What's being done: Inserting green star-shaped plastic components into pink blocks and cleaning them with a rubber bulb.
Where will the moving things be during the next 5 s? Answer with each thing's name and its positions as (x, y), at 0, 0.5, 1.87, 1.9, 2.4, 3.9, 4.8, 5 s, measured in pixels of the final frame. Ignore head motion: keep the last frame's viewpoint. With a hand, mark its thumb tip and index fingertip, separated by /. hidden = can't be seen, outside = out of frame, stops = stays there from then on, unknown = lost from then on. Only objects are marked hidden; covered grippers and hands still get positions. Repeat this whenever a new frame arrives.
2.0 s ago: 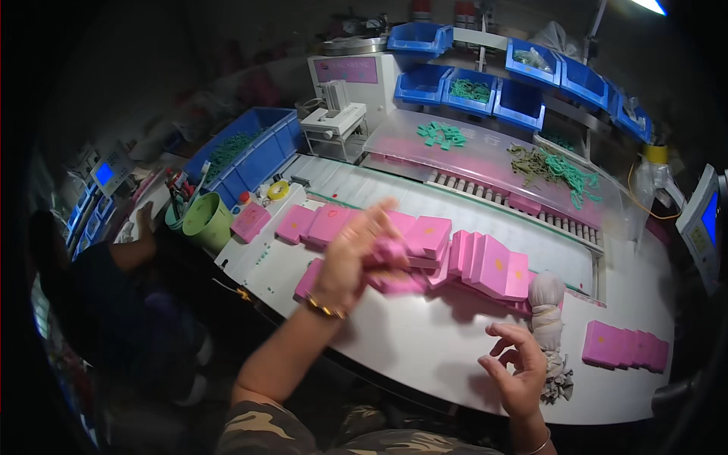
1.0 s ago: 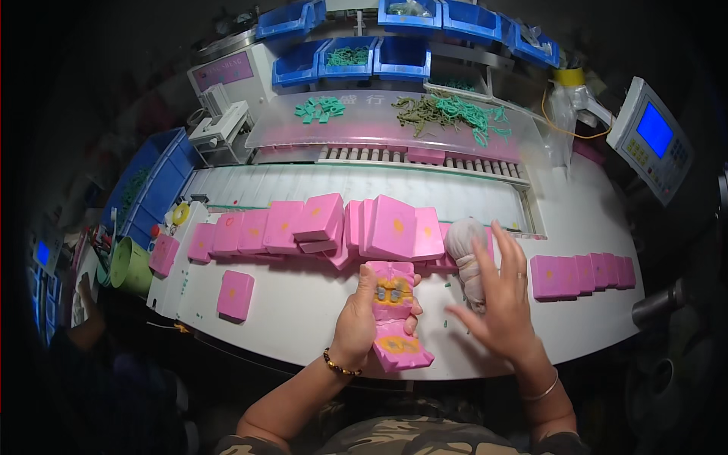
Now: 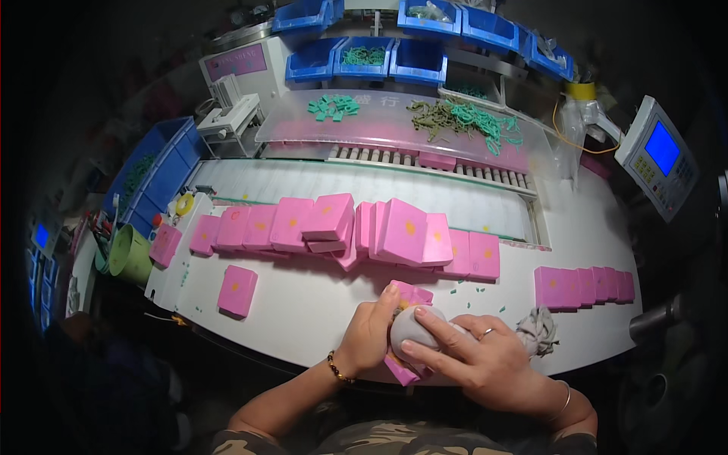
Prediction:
white cloth powder pouch: (455, 333) (471, 326) (507, 319) stops
pink rubber mold: (405, 330) (390, 316) (345, 308) (336, 305) (274, 254) (214, 166) stops
pink rubber mold: (291, 223) (291, 223) (291, 223) (291, 223) (291, 223) (344, 251) (419, 337) (422, 330)
pink rubber mold: (328, 216) (328, 216) (328, 216) (328, 216) (328, 216) (328, 216) (315, 184) (289, 168)
left hand: (389, 283)/(414, 314) (366, 292)/(393, 281) (349, 345)/(339, 311) (339, 337)/(328, 306) (266, 257)/(255, 244) (327, 267)/(341, 231) (326, 192)/(304, 161) (299, 189)/(292, 137)
right hand: (446, 362)/(412, 341) (474, 355)/(443, 324) (564, 244)/(568, 227) (584, 230)/(589, 217) (554, 273)/(562, 255) (421, 338)/(433, 295) (396, 354)/(418, 303) (401, 351)/(425, 291)

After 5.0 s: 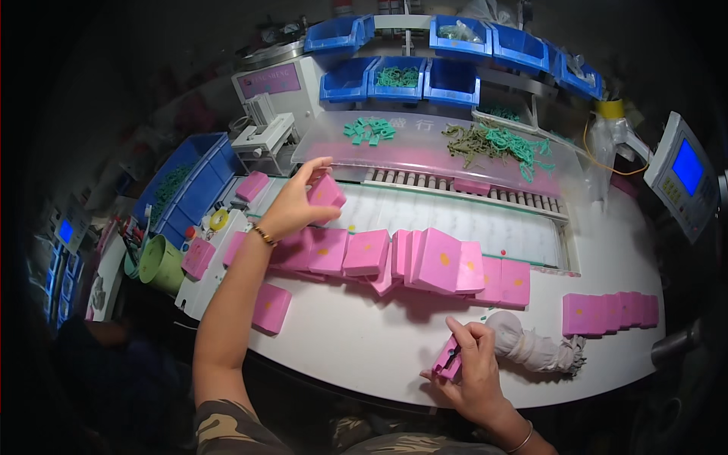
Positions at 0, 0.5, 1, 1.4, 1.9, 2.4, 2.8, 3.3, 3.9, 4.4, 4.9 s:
pink rubber mold: (450, 357) (456, 348) (456, 339) (420, 341) (429, 358) (429, 357) (420, 353) (432, 391) (431, 390) (405, 366) (296, 263)
green molded piece: hidden hidden (431, 337) (416, 314) (421, 333) (425, 352) (412, 372) (453, 341) (446, 342) (407, 320) hidden
left hand: (336, 214)/(329, 161) (350, 307)/(346, 239) (443, 373)/(447, 303) (382, 291)/(437, 303) (425, 325)/(415, 340) (411, 318)/(414, 330) (408, 306)/(417, 326) (446, 356)/(455, 349) (445, 359)/(451, 357) (411, 342)/(415, 335) (276, 223)/(294, 219)
right hand: (428, 375)/(456, 319) (433, 378)/(463, 320) (452, 371)/(485, 305) (412, 401)/(415, 372) (443, 356)/(446, 337) (438, 361)/(445, 352) (429, 379)/(433, 377) (470, 372)/(462, 360) (461, 372)/(461, 363) (454, 360)/(455, 357) (448, 360)/(452, 344)

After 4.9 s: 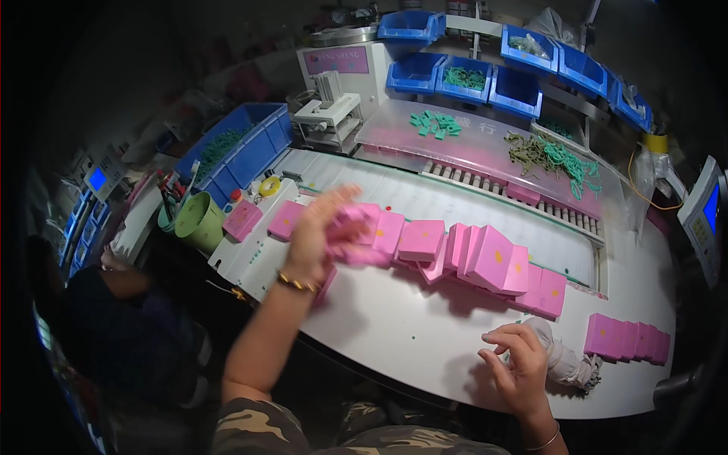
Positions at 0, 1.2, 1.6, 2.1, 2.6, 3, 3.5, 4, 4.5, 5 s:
white cloth powder pouch: (557, 356) (549, 349) (561, 349) (522, 359) (518, 367) (568, 343) (579, 352) stops
pink rubber mold: (356, 235) (485, 342) (495, 344) (487, 347) (489, 341) (477, 331) (515, 331) (520, 360) (356, 163) (338, 163)
left hand: (338, 194)/(354, 193) (461, 297)/(484, 322) (475, 306)/(486, 320) (474, 303)/(464, 323) (470, 333)/(456, 318) (441, 302)/(446, 296) (459, 327)/(484, 314) (464, 398)/(491, 355) (361, 172)/(344, 158) (344, 158)/(324, 147)
right hand: (482, 355)/(489, 339) (546, 364)/(546, 332) (539, 371)/(529, 355) (505, 377)/(484, 358) (508, 391)/(481, 372) (558, 361)/(554, 325) (499, 342)/(509, 314) (502, 371)/(511, 347) (495, 356)/(514, 312) (486, 357)/(498, 322)

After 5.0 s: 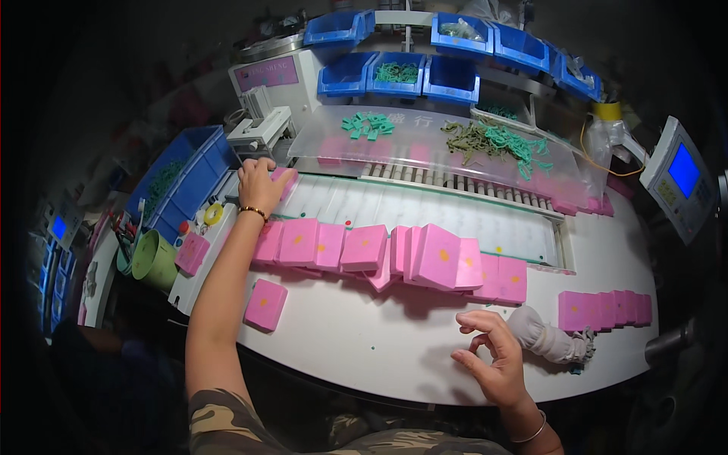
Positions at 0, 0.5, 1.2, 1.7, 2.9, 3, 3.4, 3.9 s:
pink rubber mold: (282, 180) (260, 182) (260, 182) hidden hidden hidden hidden hidden
pink rubber mold: (298, 241) (307, 237) (438, 356) (423, 331) (432, 374) (436, 385) stops
green molded piece: hidden hidden (427, 353) (417, 305) (471, 317) (461, 317) (448, 325) (450, 331)
left hand: (288, 173)/(267, 164) (326, 254)/(299, 213) (434, 387)/(456, 302) (398, 286)/(426, 284) (432, 317)/(445, 321) (450, 338)/(461, 337) (445, 340)/(457, 343) (448, 348)/(456, 347)
right hand: (454, 357)/(461, 321) (447, 367)/(449, 334) (439, 388)/(455, 323) (413, 385)/(428, 360) (477, 325)/(490, 317) (471, 331)/(479, 325) (460, 355)/(457, 347) (462, 361)/(466, 356)

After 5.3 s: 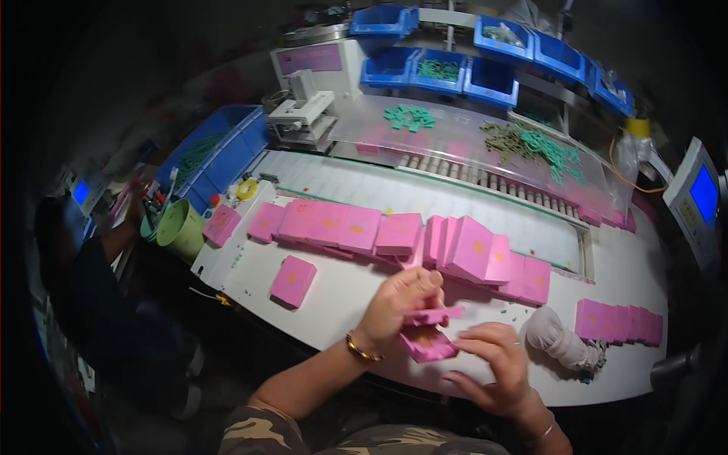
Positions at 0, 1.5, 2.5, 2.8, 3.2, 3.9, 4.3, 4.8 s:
white cloth powder pouch: (562, 342) (521, 349) (561, 331) (566, 331) (584, 335) stops
pink rubber mold: (431, 333) (484, 340) (468, 328) (436, 322) (457, 322) (496, 336) (474, 341) (346, 168)
left hand: (430, 275)/(435, 289) (463, 286)/(477, 299) (461, 363)/(440, 329) (426, 346)/(415, 321) (426, 278)/(438, 279) (468, 349)/(471, 325) (434, 383)/(456, 329) (351, 180)/(333, 168)
right hand: (453, 366)/(461, 343) (499, 365)/(483, 340) (553, 347)/(550, 310) (549, 350)/(549, 310) (478, 366)/(500, 301) (479, 352)/(495, 325) (476, 354)/(491, 304) (481, 291)/(504, 220)

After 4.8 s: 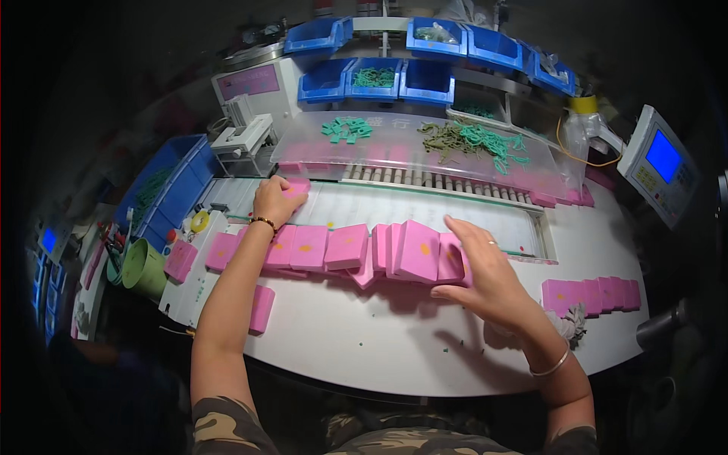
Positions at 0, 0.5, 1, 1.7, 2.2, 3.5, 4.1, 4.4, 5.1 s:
pink rubber mold: (295, 188) (273, 188) (273, 188) (273, 188) (273, 188) hidden hidden hidden hidden
pink rubber mold: (419, 251) (442, 263) (441, 330) (445, 317) (427, 356) (416, 345) (408, 327) (423, 358) (429, 359)
green molded piece: hidden hidden hidden (462, 301) (441, 330) (411, 333) (409, 385) (469, 308) (445, 322)
left hand: (301, 199)/(284, 189) (389, 249)/(386, 229) (447, 368)/(452, 287) (442, 352)/(426, 306) (429, 320)/(436, 322) (395, 293)/(412, 302) (380, 292)/(403, 302) (428, 318)/(419, 309) (437, 329)/(435, 320)
right hand: (439, 291)/(452, 219) (444, 297)/(451, 219) (431, 372)/(455, 298) (474, 318)/(475, 279) (420, 380)/(444, 292) (422, 356)/(429, 350) (420, 374)/(424, 366) (477, 304)/(485, 294) (465, 311)/(455, 309)

